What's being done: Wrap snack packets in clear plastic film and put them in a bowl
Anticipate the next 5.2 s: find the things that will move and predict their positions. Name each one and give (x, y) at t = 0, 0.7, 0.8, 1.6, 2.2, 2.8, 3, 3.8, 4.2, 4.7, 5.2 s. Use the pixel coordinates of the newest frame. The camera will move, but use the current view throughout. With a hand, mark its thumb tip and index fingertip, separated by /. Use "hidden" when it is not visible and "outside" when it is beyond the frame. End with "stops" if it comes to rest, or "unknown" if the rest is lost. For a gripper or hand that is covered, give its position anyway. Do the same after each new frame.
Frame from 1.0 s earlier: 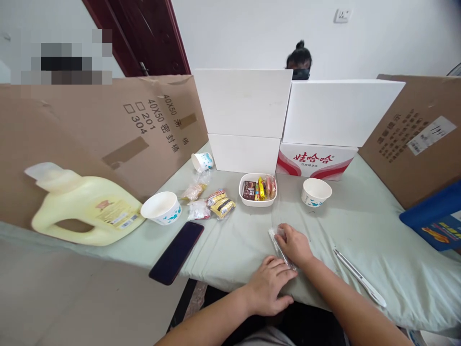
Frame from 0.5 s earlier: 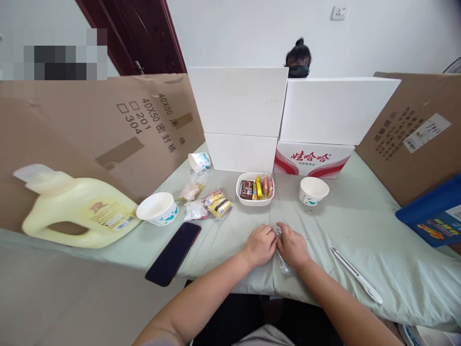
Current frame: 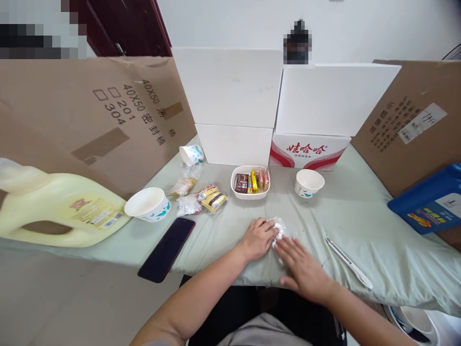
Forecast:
clear plastic film: (279, 235) (284, 251) (283, 245) (275, 239) (281, 236) hidden hidden hidden hidden hidden hidden
yellow snack packets: (214, 201) (214, 201) (214, 201) (214, 201) (214, 201) (214, 201) (214, 201) (218, 200) (274, 228) (276, 230) (276, 233)
clear plastic film: (214, 201) (214, 201) (214, 201) (214, 201) (214, 201) (214, 201) (214, 201) (218, 200) (274, 234) (276, 234) (279, 232)
white utility knife: (349, 262) (349, 262) (349, 262) (349, 262) (349, 262) (349, 262) (349, 262) (346, 256) (347, 252) (338, 246) (330, 241)
left hand: (275, 238)/(280, 232) (279, 251)/(287, 241) (278, 251)/(288, 234) (270, 238)/(278, 220) (275, 247)/(275, 247) (271, 238)/(273, 237) (271, 237)/(272, 237) (216, 209)/(221, 196) (266, 222)/(266, 215) (272, 226)/(273, 220) (280, 239)/(282, 229)
right hand: (282, 271)/(277, 245) (292, 270)/(286, 274) (288, 257)/(284, 262) (276, 227)/(277, 229) (289, 236)/(284, 234) (299, 184)/(300, 181) (297, 190)/(299, 189) (338, 257)/(336, 247) (340, 254)/(337, 245) (293, 244)/(278, 238) (327, 247)/(323, 238)

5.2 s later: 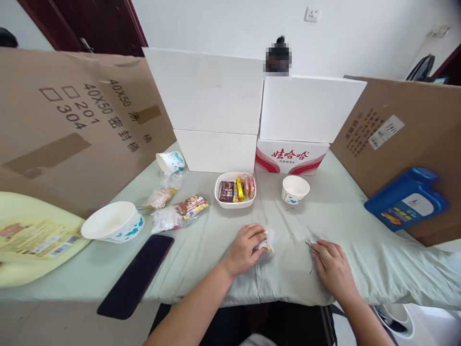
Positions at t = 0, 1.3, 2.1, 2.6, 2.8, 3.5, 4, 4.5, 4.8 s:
yellow snack packets: (264, 244) (268, 244) (259, 254) (265, 257) (273, 255) (267, 254) (254, 259) (221, 178) (228, 185)
clear plastic film: (267, 242) (268, 244) (252, 255) (266, 245) (271, 248) (265, 269) (259, 271) (249, 262) (248, 262)
white utility knife: (316, 248) (331, 259) stops
left hand: (267, 250)/(269, 238) (259, 241)/(261, 233) (246, 228)/(247, 230) (252, 238)/(257, 235) (276, 258)/(271, 241) (266, 263)/(263, 238) (254, 271)/(255, 250) (221, 182)/(214, 172) (233, 190)/(226, 181)
right hand: (314, 253)/(309, 244) (279, 251)/(279, 238) (266, 248)/(259, 237) (275, 259)/(270, 246) (275, 269)/(277, 240) (287, 272)/(285, 270) (284, 274)/(283, 277) stops

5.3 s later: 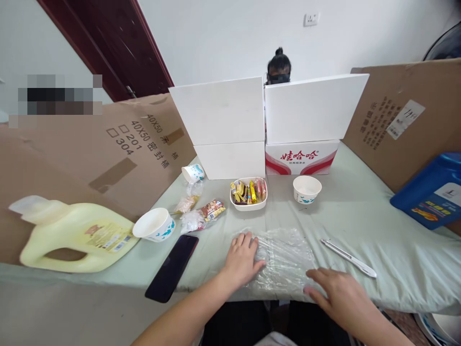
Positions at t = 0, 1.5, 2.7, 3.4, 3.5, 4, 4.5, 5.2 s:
clear plastic film: (279, 262) (280, 263) (276, 247) (282, 248) (282, 248) (277, 248) (278, 249) (281, 241)
left hand: (265, 259)/(259, 238) (243, 315)/(248, 296) (243, 226)/(241, 219) (277, 257)/(279, 251) (276, 259)/(281, 247) (279, 265)/(283, 240) (241, 263)/(247, 255) (243, 229)/(247, 227)
right hand: (305, 283)/(303, 275) (328, 293)/(323, 293) (315, 244)/(317, 248) (317, 242)/(318, 246) (319, 241)/(320, 246) (281, 260)/(281, 237) (316, 286)/(310, 266) (319, 245)/(317, 246)

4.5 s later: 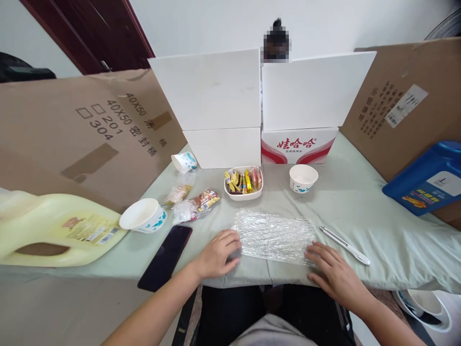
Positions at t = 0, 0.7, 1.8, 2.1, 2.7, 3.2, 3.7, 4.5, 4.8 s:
clear plastic film: (274, 237) (276, 230) (278, 231) (289, 262) (274, 234) (269, 228) (281, 235) (280, 236) (276, 237)
left hand: (236, 252)/(242, 244) (238, 219)/(242, 217) (256, 232)/(253, 215) (284, 275)/(285, 258) (282, 281)/(279, 241) (275, 251)/(277, 242) (272, 239)/(271, 236) (271, 243)/(281, 225) (268, 242)/(277, 220)
right hand: (310, 271)/(305, 253) (314, 233)/(312, 234) (298, 263)/(301, 232) (327, 295)/(311, 285) (279, 218)/(275, 214) (274, 220)/(274, 216) (288, 212)/(291, 211) (283, 244)/(280, 245) (277, 224)/(279, 227)

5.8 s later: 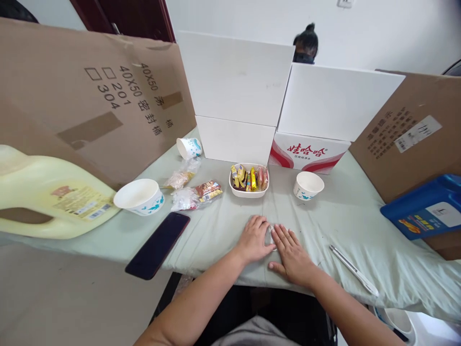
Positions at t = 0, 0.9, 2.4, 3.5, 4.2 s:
red and yellow snack packets: (208, 191) (208, 191) (265, 232) (265, 231) (269, 233)
clear plastic film: (208, 191) (208, 191) (265, 232) (265, 230) (270, 231)
white paper bowl with teal pattern: (308, 186) (308, 186) (298, 190) (287, 195) (298, 188)
left hand: (272, 244)/(273, 228) (265, 236)/(270, 229) (265, 226)/(269, 220) (257, 236)/(261, 223) (264, 239)/(270, 224)
right hand: (269, 263)/(271, 231) (295, 188)/(297, 185) (310, 205)/(306, 202) (283, 232)/(277, 230) (300, 205)/(295, 199)

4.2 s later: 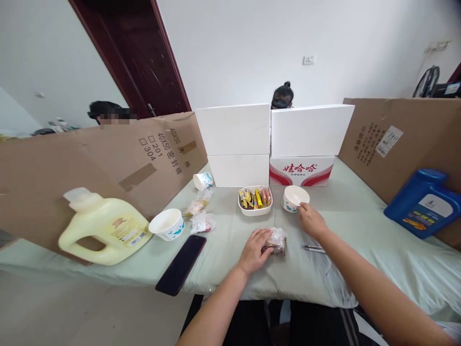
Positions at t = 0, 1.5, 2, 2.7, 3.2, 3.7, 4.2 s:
red and yellow snack packets: (274, 242) (273, 242) (272, 242) (275, 241) (272, 244) (274, 244) (275, 232)
clear plastic film: (276, 240) (280, 242) (277, 242) (280, 243) (282, 250) (277, 252) (276, 249)
left hand: (271, 248)/(274, 233) (248, 238)/(246, 230) (254, 234)/(253, 238) (271, 257)/(273, 250) (260, 266)/(266, 270) (266, 245)/(271, 241) (270, 242)/(275, 226)
right hand: (301, 215)/(296, 210) (308, 244)/(307, 235) (294, 255)/(290, 251) (291, 257)/(287, 257) (297, 280)/(290, 273) (295, 245)/(288, 241) (289, 268)/(282, 236)

